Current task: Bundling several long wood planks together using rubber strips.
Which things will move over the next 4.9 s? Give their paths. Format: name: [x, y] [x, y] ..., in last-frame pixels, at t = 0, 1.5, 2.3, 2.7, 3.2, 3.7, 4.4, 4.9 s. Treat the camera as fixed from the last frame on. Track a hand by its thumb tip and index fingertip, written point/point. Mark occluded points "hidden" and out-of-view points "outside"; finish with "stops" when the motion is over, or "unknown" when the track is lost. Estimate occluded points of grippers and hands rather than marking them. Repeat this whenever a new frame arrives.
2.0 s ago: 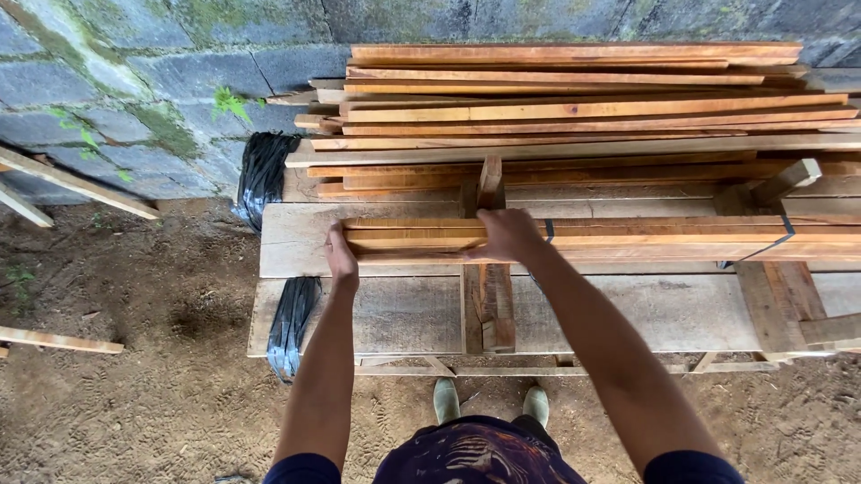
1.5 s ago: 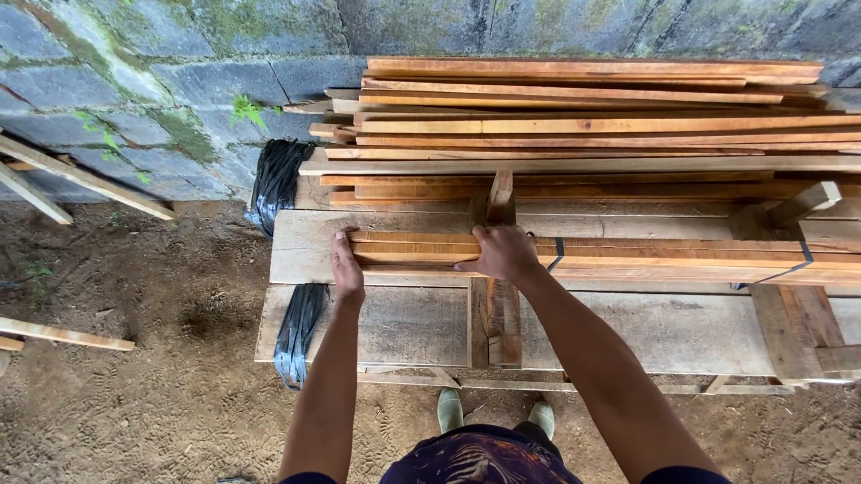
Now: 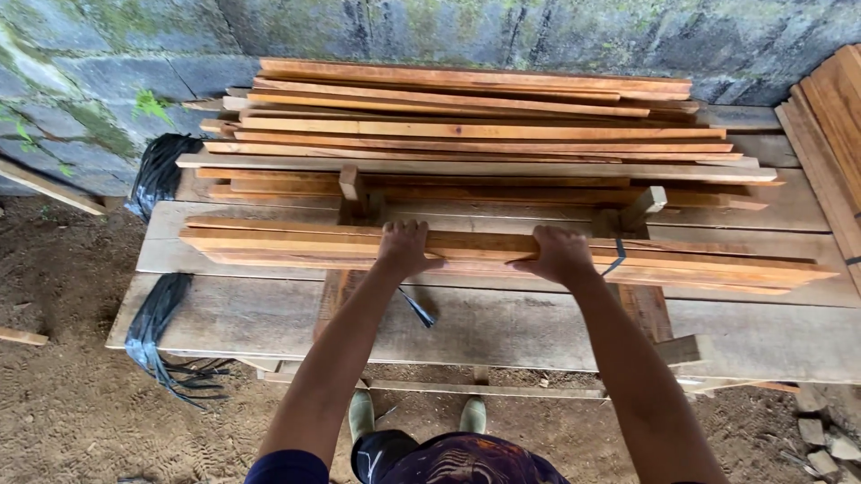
bundle of long wood planks tied with black rubber strips: [495, 253] [497, 253] [494, 246] [492, 249] [493, 246] [506, 240] [498, 222] [498, 216]
left hand: [441, 266]/[421, 231] [455, 264]/[459, 222] [479, 258]/[483, 226] [446, 278]/[459, 229] [415, 266]/[444, 227] [416, 253]/[440, 224] [407, 227]/[422, 197] [447, 232]/[451, 199]
right hand: [514, 269]/[538, 243] [525, 262]/[545, 225] [494, 261]/[497, 225] [555, 275]/[543, 229] [570, 273]/[559, 228] [585, 263]/[563, 235] [577, 233]/[571, 210] [546, 236]/[568, 206]

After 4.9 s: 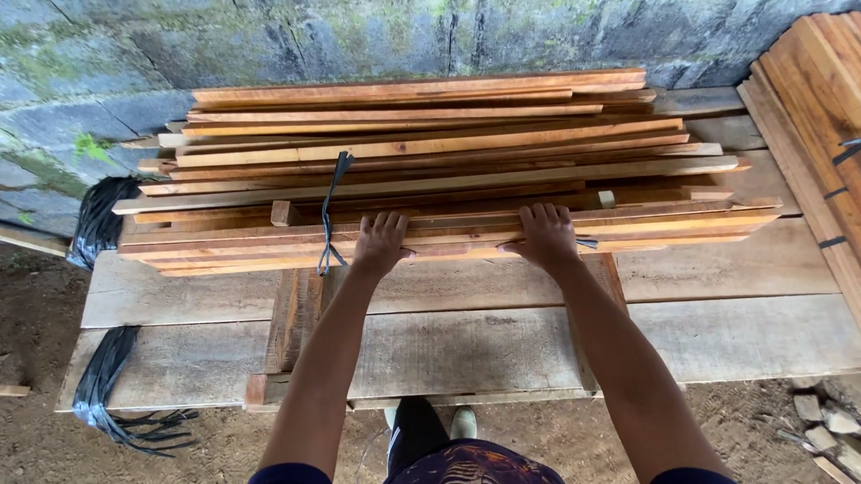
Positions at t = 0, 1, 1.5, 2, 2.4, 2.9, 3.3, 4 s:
bundle of long wood planks tied with black rubber strips: [455, 235] [457, 239] [437, 241] [444, 243] [446, 242] [445, 245] [437, 246] [463, 242]
left hand: [404, 257]/[403, 223] [436, 259]/[430, 226] [517, 256]/[522, 222] [515, 256]/[519, 224] [517, 254]/[523, 226] [519, 257]/[524, 226] [515, 255]/[528, 225] [397, 263]/[400, 221]
right hand: [508, 251]/[526, 219] [512, 251]/[527, 220] [586, 269]/[574, 206] [637, 246]/[640, 218] [638, 244]/[643, 223] [632, 250]/[645, 217] [598, 271]/[611, 206] [509, 261]/[508, 213]

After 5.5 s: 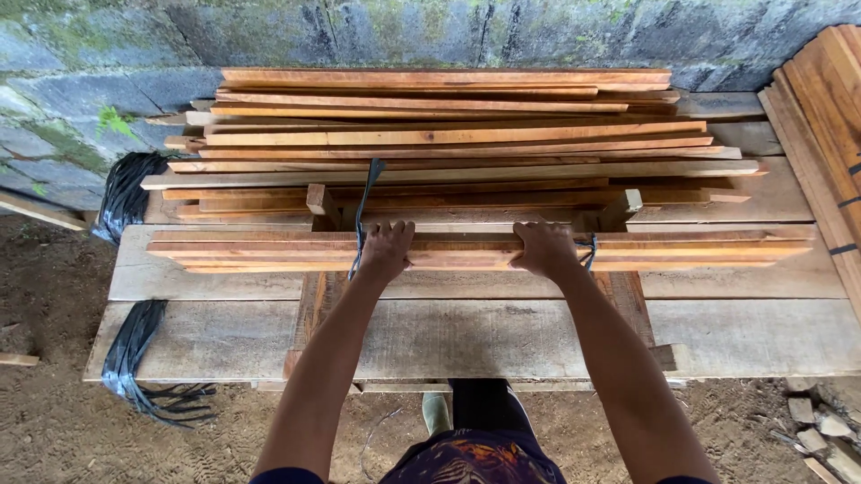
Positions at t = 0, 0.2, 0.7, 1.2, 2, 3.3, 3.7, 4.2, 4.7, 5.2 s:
bundle of long wood planks tied with black rubber strips: [478, 250] [480, 270] [472, 260] [467, 261] [465, 258] [469, 251] [469, 251] [469, 251] [471, 250] [471, 240]
left hand: [405, 265]/[407, 232] [404, 283]/[407, 248] [424, 245]/[411, 231] [415, 237]/[406, 233] [422, 254]/[410, 228] [428, 269]/[418, 237] [429, 269]/[417, 237] [436, 272]/[420, 250] [409, 262]/[407, 273] [404, 258]/[399, 265]
right hand: [514, 265]/[521, 241] [517, 286]/[519, 256] [499, 247]/[518, 232] [486, 237]/[503, 237] [494, 234]/[502, 228] [478, 271]/[499, 220] [500, 293]/[497, 221] [509, 287]/[500, 219] [492, 227]/[511, 232] [499, 223]/[526, 234]

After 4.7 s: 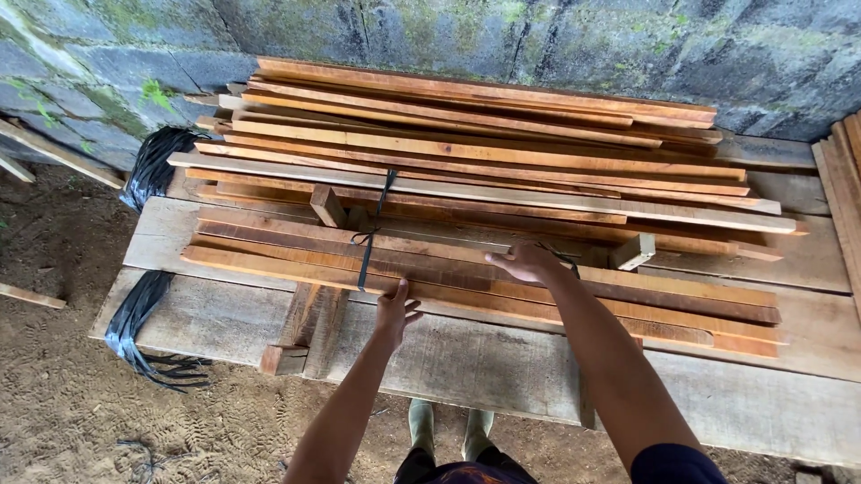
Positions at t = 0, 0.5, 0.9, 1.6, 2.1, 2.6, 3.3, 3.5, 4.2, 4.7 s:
bundle of long wood planks tied with black rubber strips: [468, 280] [467, 272] [458, 231] [680, 313] [746, 327] [767, 324] outside outside outside outside
left hand: [404, 282]/[403, 290] [396, 279]/[392, 283] [366, 230]/[360, 219] [532, 239]/[541, 239] [648, 254]/[637, 260] [691, 237]/[660, 235] outside/[806, 232] outside outside outside
right hand: [489, 263]/[512, 269] [496, 261]/[524, 275] [515, 229]/[553, 238] [778, 323]/[800, 361] [801, 331]/[788, 341] [840, 304]/[833, 322] outside outside outside outside

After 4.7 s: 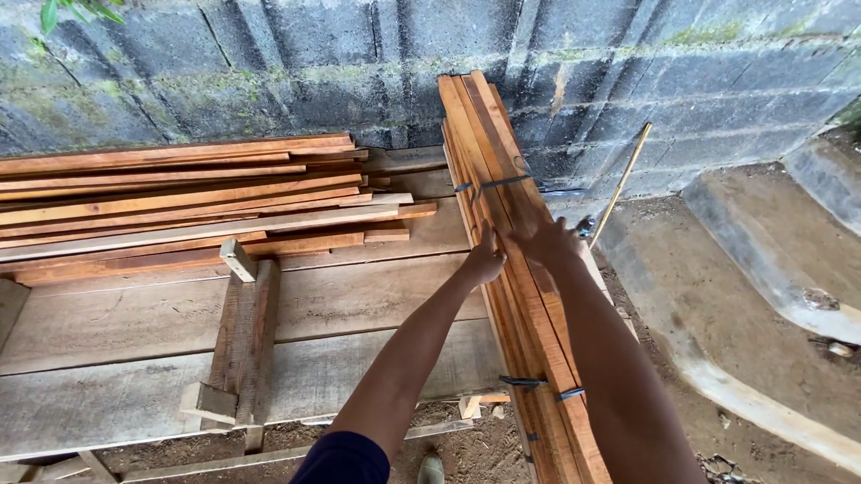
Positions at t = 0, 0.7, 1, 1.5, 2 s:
right hand: [510, 233]/[539, 212] [495, 244]/[525, 206] [491, 240]/[517, 198] [490, 239]/[521, 200] [486, 228]/[514, 195]

